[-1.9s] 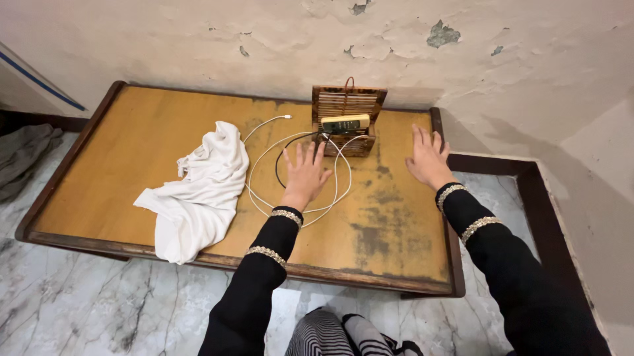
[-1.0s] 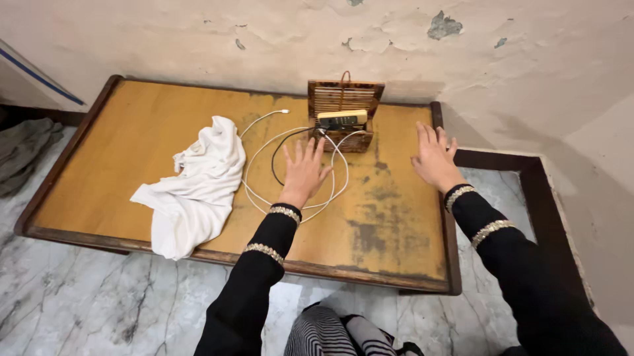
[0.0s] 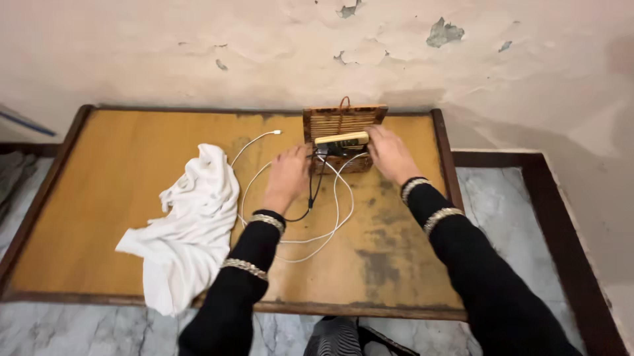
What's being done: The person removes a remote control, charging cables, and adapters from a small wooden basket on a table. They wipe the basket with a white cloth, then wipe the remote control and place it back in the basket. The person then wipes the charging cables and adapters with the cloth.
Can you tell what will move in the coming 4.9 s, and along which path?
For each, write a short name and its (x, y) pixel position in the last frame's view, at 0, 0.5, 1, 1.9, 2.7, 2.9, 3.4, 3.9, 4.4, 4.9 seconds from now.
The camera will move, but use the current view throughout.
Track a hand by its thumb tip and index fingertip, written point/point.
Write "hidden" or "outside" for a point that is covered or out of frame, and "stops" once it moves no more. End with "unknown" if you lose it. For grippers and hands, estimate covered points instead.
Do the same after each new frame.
yellow remote control: (342, 138) (339, 137) (410, 162) (406, 176) stops
black remote control: (339, 145) (339, 145) (351, 148) (377, 153) (425, 179) stops
small white charger with cable: hidden hidden hidden hidden (365, 150) (365, 150) (360, 150) (375, 138) (448, 135) (376, 188)
left hand: (307, 163)/(305, 149) (311, 171)/(306, 151) (328, 159)/(323, 140) (354, 169)/(356, 166) (362, 179)/(360, 172) (340, 173)/(335, 163) (318, 181)/(319, 169) (352, 147)/(353, 148) (333, 132)/(337, 144) (369, 122)/(377, 125)
right hand: (371, 145)/(367, 129) (367, 143)/(358, 129) (427, 177)/(429, 174) (402, 173)/(392, 168) (423, 183)/(433, 177) (392, 162)/(391, 152) (366, 143)/(364, 140) (382, 109)/(384, 106) (443, 93)/(443, 94) (395, 152)/(389, 161)

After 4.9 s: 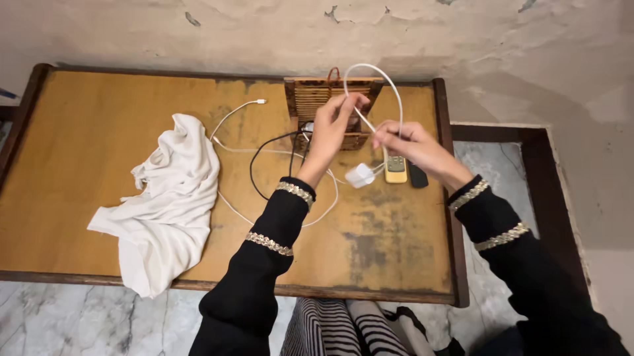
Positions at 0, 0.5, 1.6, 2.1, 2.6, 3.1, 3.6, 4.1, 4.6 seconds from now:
small white charger with cable: (360, 176) (456, 142) (398, 189) (401, 184) (401, 184) (401, 184) (401, 184) (401, 184) (409, 184)
black charger with cable: (331, 127) (331, 127) (331, 127) (331, 127) (321, 128) (358, 101) (393, 135) (446, 148) (422, 151)
left hand: (355, 99)/(364, 102) (387, 173)/(380, 187) (389, 156)/(380, 163) (350, 147)/(336, 154) (299, 154)/(296, 134) (307, 144)/(307, 141) (297, 112)/(305, 112) (388, 97)/(399, 99) (414, 196)/(403, 171)
right hand: (382, 135)/(376, 145) (497, 83)/(486, 100) (431, 127)/(413, 144) (369, 125)/(369, 117) (329, 130)/(320, 127) (372, 88)/(370, 84) (390, 96)/(386, 95) (443, 109)/(436, 111) (416, 140)/(411, 139)

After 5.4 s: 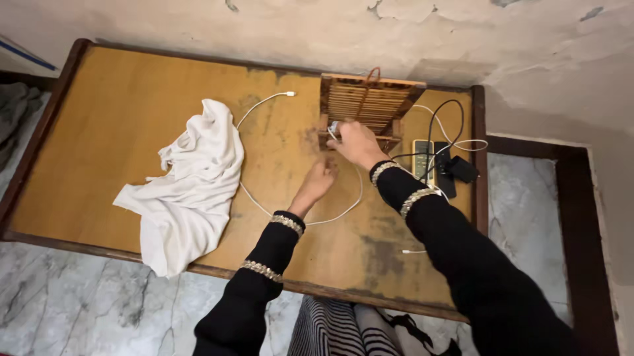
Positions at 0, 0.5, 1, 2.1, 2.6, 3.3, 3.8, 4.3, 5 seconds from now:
slatted wooden basket: (365, 112) (357, 120) (361, 118) (354, 120) (355, 119) (355, 116) (358, 118) (364, 117) (364, 117)
large white charger with cable: (335, 130) (347, 134) (345, 138) (337, 135) (329, 135) (332, 135) (356, 120) (409, 136) (451, 143)
left hand: (336, 168)/(333, 161) (356, 162)/(351, 140) (342, 144)/(330, 144) (315, 122)/(310, 116) (314, 120)/(309, 115) (314, 121)/(308, 117) (319, 121)/(313, 115) (369, 140)/(370, 127) (384, 191)/(383, 187)
right hand: (331, 144)/(339, 137) (359, 127)/(357, 134) (356, 132)/(363, 134) (355, 136)/(341, 132) (336, 135)/(332, 134) (344, 134)/(343, 134) (367, 119)/(366, 114) (437, 134)/(431, 129) (471, 152)/(467, 153)

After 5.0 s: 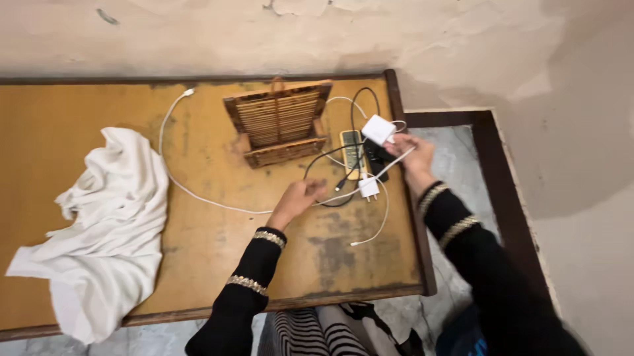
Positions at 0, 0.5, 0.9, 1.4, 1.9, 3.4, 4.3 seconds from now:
slatted wooden basket: (280, 123) (280, 123) (280, 123) (280, 123) (280, 123) (280, 123) (243, 134)
large white charger with cable: (378, 130) (371, 128) (358, 137) (356, 137) (374, 132) (357, 127) (357, 127)
white cloth: (102, 230) (102, 230) (102, 230) (102, 230) (102, 230) (79, 231) (249, 240)
left hand: (324, 189)/(323, 185) (251, 223)/(251, 219) (242, 200)/(244, 189) (243, 182)/(246, 176) (342, 146)/(337, 136) (145, 211)/(112, 191) (209, 165)/(171, 137)
right hand: (398, 136)/(395, 136) (411, 147)/(410, 130) (240, 209)/(224, 155) (367, 112)/(354, 108) (383, 155)/(385, 140) (262, 161)/(264, 134) (283, 191)/(282, 156)

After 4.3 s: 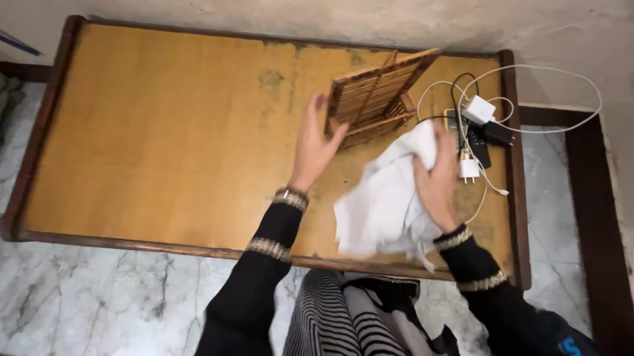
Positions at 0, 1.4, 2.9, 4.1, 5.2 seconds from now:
slatted wooden basket: (374, 100) (371, 95) (348, 108) (337, 114) (339, 110)
white cloth: (391, 198) (370, 165) (365, 171) (393, 157) (389, 165)
left hand: (344, 125)/(316, 94) (343, 103)/(335, 103) (330, 132)/(314, 116) (312, 126)/(303, 107) (313, 121)/(302, 103)
right hand: (416, 159)/(428, 124) (341, 143)/(337, 127) (361, 153)/(358, 129) (398, 141)/(386, 113) (387, 155)/(376, 132)

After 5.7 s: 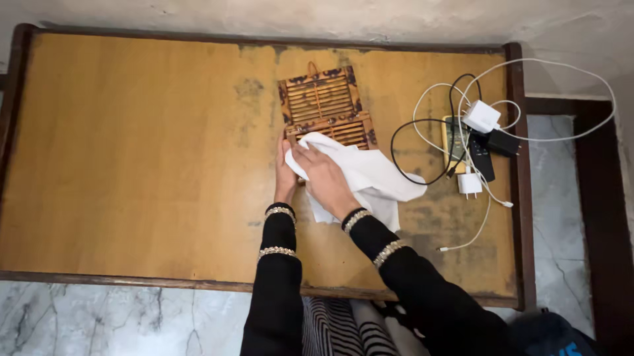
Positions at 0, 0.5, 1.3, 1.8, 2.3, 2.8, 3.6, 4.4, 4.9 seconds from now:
slatted wooden basket: (326, 119) (326, 124) (326, 125) (326, 124) (320, 135) (321, 130) (314, 118) (322, 121) (315, 104)
white cloth: (355, 180) (376, 189) (361, 199) (374, 195) (385, 196) (398, 192) (349, 141) (356, 183) (364, 163)
left hand: (286, 141)/(287, 129) (287, 142)/(286, 131) (285, 142)/(282, 132) (287, 140)/(283, 129) (289, 157)/(283, 149) (331, 184)/(310, 131) (310, 139)/(296, 115) (317, 143)/(301, 115) (305, 125)/(288, 102)
right hand: (313, 180)/(295, 152) (347, 193)/(343, 167) (315, 202)/(305, 177) (329, 196)/(324, 173) (370, 197)/(367, 163) (429, 183)/(451, 162) (346, 165)/(325, 130) (371, 156)/(346, 135) (344, 182)/(333, 155)

